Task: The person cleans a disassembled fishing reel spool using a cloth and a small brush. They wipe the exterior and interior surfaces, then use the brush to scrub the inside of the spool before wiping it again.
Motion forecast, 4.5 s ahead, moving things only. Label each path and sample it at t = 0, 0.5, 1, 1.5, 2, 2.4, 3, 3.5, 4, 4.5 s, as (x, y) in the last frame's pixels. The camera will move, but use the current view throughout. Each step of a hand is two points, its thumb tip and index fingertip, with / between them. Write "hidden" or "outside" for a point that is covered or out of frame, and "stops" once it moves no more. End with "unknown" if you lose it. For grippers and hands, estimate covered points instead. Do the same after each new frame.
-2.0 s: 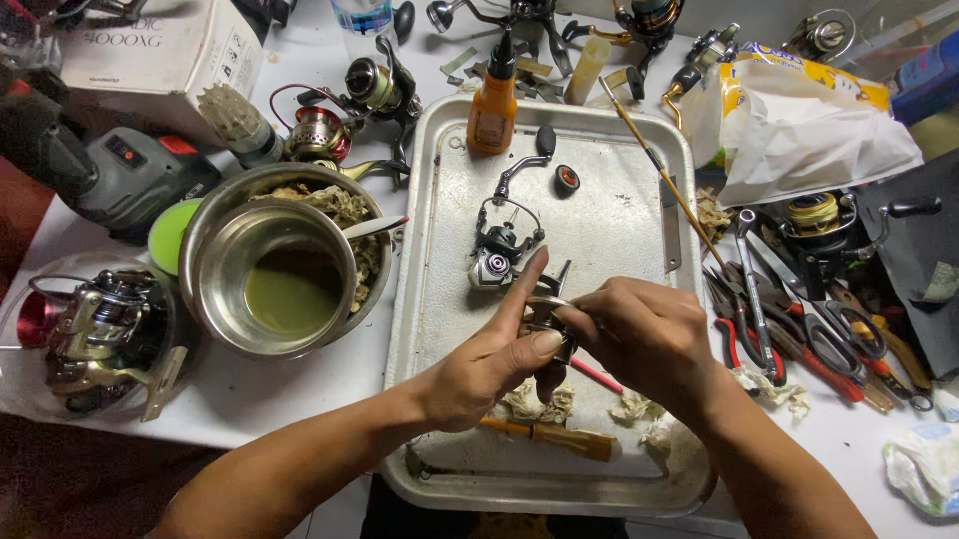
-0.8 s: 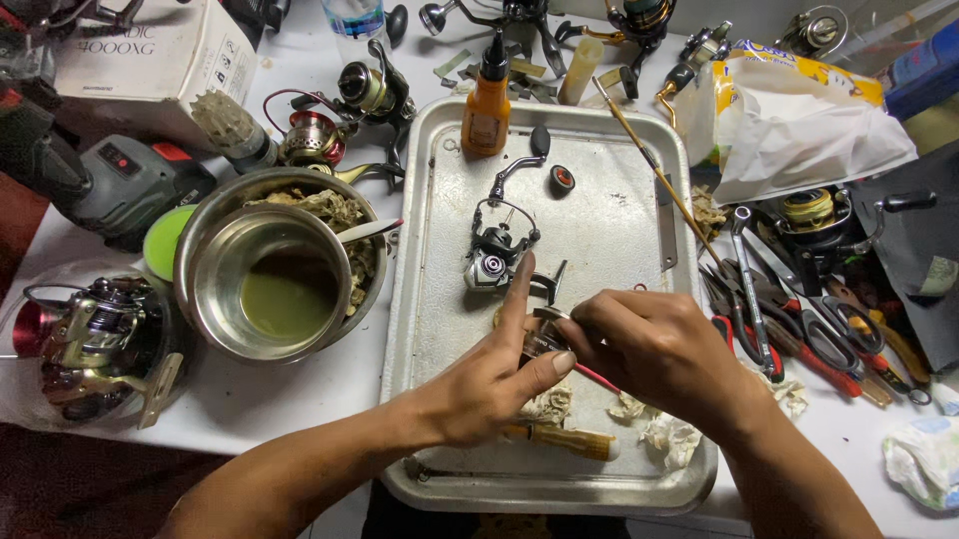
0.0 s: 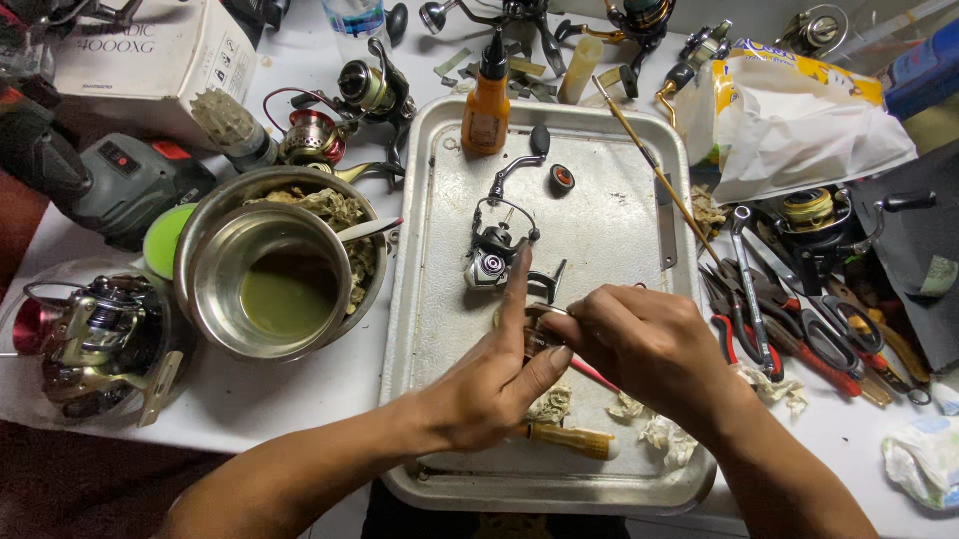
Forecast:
metal fishing reel spool: (541, 332) (541, 328) (538, 322) (539, 321) (545, 326) (553, 331) (546, 316) (545, 319) (546, 320) (532, 308)
left hand: (565, 355)/(519, 249) (567, 356)/(512, 247) (555, 345)/(502, 236) (537, 337)/(511, 233) (536, 334)/(526, 242) (536, 339)/(545, 261) (524, 319)/(543, 249) (527, 329)/(539, 261) (529, 326)/(543, 256) (509, 299)/(547, 243)
right hand: (554, 326)/(596, 336) (555, 320)/(597, 333) (560, 320)/(570, 310) (570, 312)/(565, 297) (564, 316)/(574, 307) (573, 309)/(568, 307) (595, 304)/(585, 284) (569, 296)/(555, 289) (567, 297)/(556, 293) (587, 298)/(572, 276)

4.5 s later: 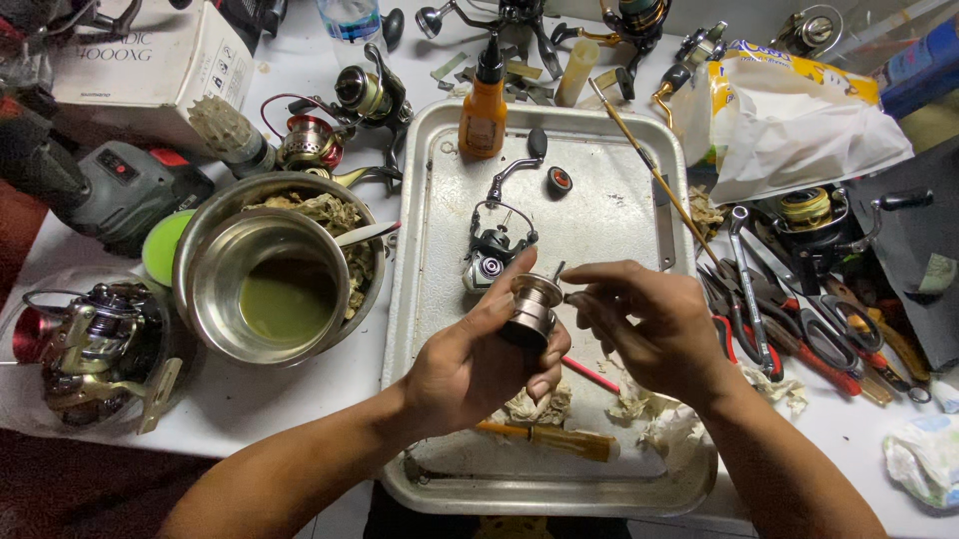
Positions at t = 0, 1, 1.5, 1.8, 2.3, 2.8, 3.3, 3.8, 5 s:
metal fishing reel spool: (530, 310) (553, 334) (532, 324) (550, 341) (541, 336) (520, 308) (549, 337) (539, 365) hidden
stained white wiping cloth: (668, 425) (668, 425) (668, 425) (668, 425) (668, 425) (668, 425) (682, 417) (551, 353) (545, 390)
small grey sandpaper strip: (572, 295) hidden hidden hidden hidden (638, 278) stops
left hand: (508, 302)/(546, 245) (539, 349)/(546, 275) (537, 368)/(517, 234) (540, 367)/(528, 228) (545, 363)/(528, 231) (536, 347)/(501, 214) (572, 374)/(543, 244) (564, 402)/(523, 244) (557, 395)/(538, 251)
right hand: (585, 300)/(571, 278) (561, 304)/(569, 305) (633, 262)/(617, 243) (627, 272)/(617, 243) (624, 276)/(605, 261) (640, 377)/(654, 336) (675, 386)/(684, 372) (554, 335)/(570, 324) (569, 384)/(560, 354)

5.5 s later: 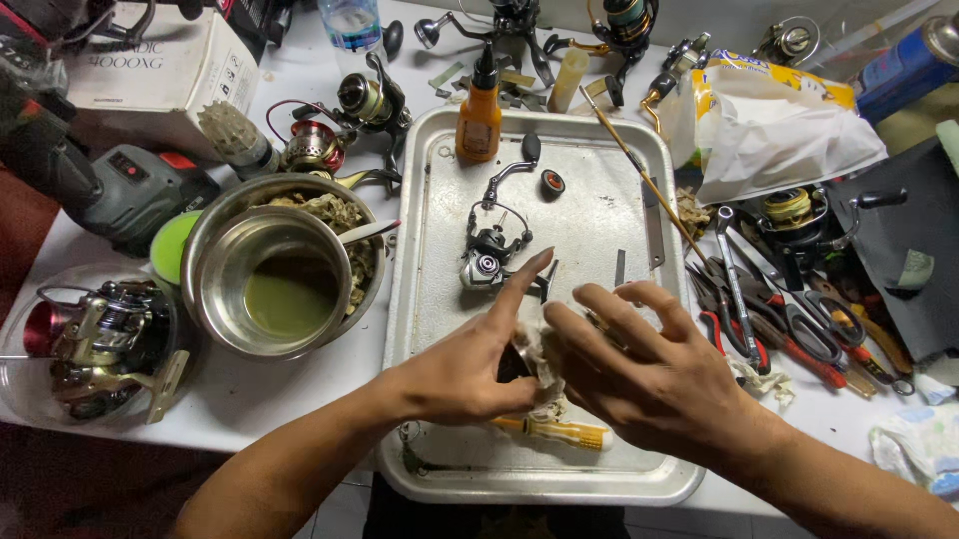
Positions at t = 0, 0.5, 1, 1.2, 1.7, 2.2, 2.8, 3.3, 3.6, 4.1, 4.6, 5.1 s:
metal fishing reel spool: (518, 356) (540, 336) (543, 323) (540, 326) (556, 332) (550, 286) (547, 279) (552, 286) (578, 288) (573, 323) (570, 302) (568, 316)
stained white wiping cloth: (541, 344) (556, 334) (568, 332) (559, 319) (573, 326) (630, 377) (593, 334) (539, 322) (545, 318) (538, 299) (543, 295) (552, 318)
left hand: (552, 391)/(551, 251) (561, 374)/(544, 324) (558, 355)/(543, 310) (547, 343)/(548, 304) (559, 356)/(558, 327) (535, 307)/(518, 281) (518, 293)/(541, 277) (541, 316)/(533, 273) (553, 349)/(550, 265) (511, 288)/(556, 292) (558, 332)/(573, 306) (565, 358)/(566, 305)
right hand: (558, 362)/(557, 337) (565, 343)/(562, 320) (573, 321)/(569, 294) (571, 325)/(564, 296) (578, 342)/(573, 316) (669, 388)/(631, 341) (614, 366)/(625, 330) (586, 334)/(603, 266) (590, 309)/(589, 273) (589, 351)/(584, 298) (583, 323)/(578, 282) (586, 331)/(575, 298)

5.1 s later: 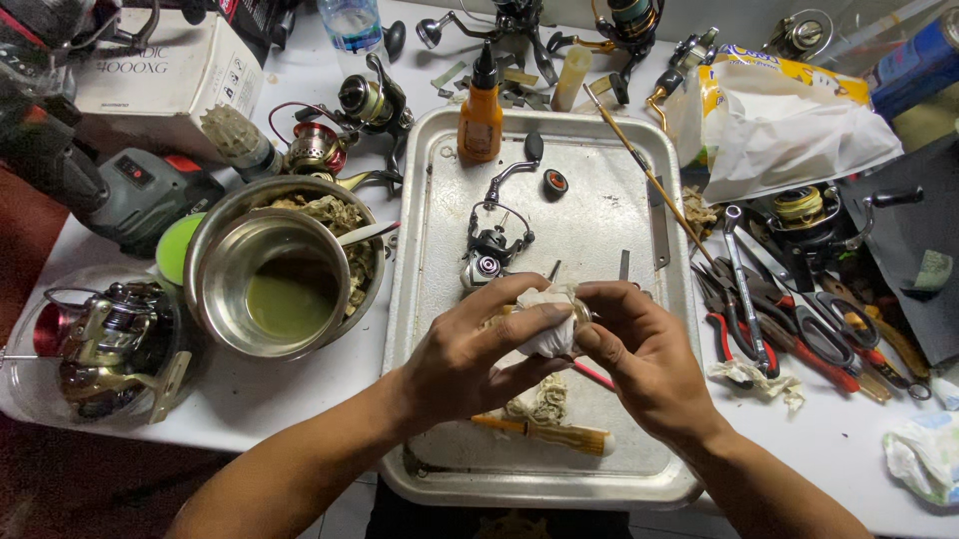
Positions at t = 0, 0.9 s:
left hand: (561, 362)/(561, 309) (544, 335)/(549, 288)
right hand: (584, 335)/(574, 301) (567, 346)/(572, 329)

